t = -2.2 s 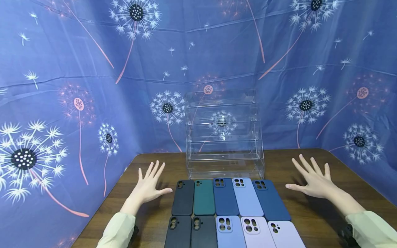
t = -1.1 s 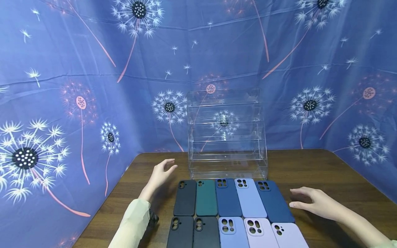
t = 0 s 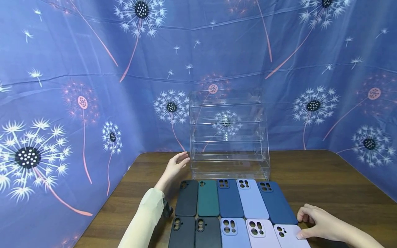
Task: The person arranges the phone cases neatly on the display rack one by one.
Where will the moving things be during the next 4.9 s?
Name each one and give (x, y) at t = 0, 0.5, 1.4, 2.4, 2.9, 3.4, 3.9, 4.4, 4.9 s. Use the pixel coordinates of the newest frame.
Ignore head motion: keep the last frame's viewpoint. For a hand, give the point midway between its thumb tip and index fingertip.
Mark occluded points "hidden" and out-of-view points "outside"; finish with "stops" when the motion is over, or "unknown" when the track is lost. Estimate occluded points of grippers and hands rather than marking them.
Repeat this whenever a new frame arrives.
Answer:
lavender phone case with small camera cutout: (292, 238) (301, 240) (323, 236) (321, 231) (320, 229) (318, 224) (311, 208) (303, 196) (300, 173)
right hand: (305, 229) (311, 236) (327, 223) unknown

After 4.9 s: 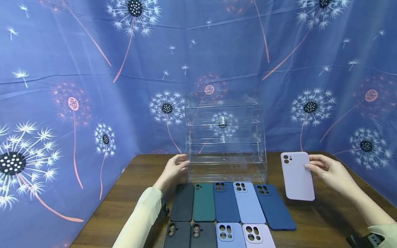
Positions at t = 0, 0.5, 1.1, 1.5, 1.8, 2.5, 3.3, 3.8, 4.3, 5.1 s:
lavender phone case with small camera cutout: (298, 176) (286, 139) (278, 104) (272, 91) (263, 84) (250, 76) (236, 81) (235, 85) stops
right hand: (313, 162) (305, 127) (295, 94) (288, 81) (278, 74) (263, 66) (247, 71) (248, 75) (250, 77) (260, 80)

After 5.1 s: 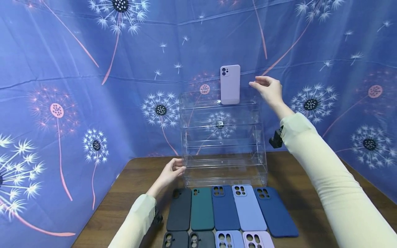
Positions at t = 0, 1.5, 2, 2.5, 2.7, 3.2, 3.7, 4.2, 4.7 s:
right hand: (258, 78) (261, 123) (263, 146) (269, 167) (274, 178) (277, 203) (274, 232) (273, 245) outside

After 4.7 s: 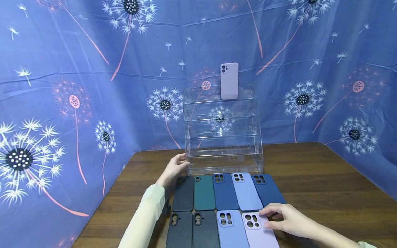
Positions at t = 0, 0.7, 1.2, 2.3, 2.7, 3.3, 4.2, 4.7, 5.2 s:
lavender phone case with large camera cutout: (261, 233) (261, 233) (262, 235) (264, 226) (266, 224) (265, 219) (261, 193) (259, 179) (256, 162)
right hand: (268, 222) (268, 223) (270, 227) (270, 207) (272, 201) (273, 194) (274, 172) (271, 157) (269, 142)

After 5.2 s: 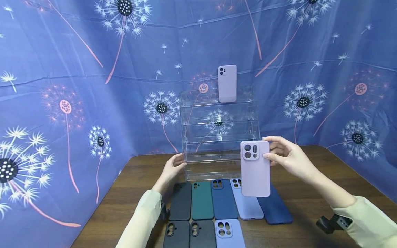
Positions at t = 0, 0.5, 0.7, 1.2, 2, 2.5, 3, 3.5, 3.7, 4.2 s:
lavender phone case with large camera cutout: (256, 169) (252, 155) (250, 148) (244, 134) (239, 114) (232, 105) (228, 97) (223, 88) (221, 85) (215, 79)
right hand: (269, 148) (266, 134) (264, 129) (259, 114) (254, 95) (247, 87) (241, 79) (237, 72) (236, 70) (231, 65)

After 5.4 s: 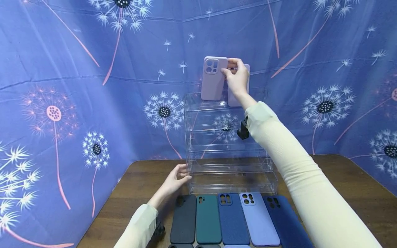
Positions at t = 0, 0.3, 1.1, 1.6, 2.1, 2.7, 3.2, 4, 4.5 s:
lavender phone case with large camera cutout: (214, 79) (210, 84) (210, 86) stops
right hand: (229, 62) (224, 67) (222, 80) (221, 77) (220, 78) (221, 88) (233, 86) (253, 93) (262, 105)

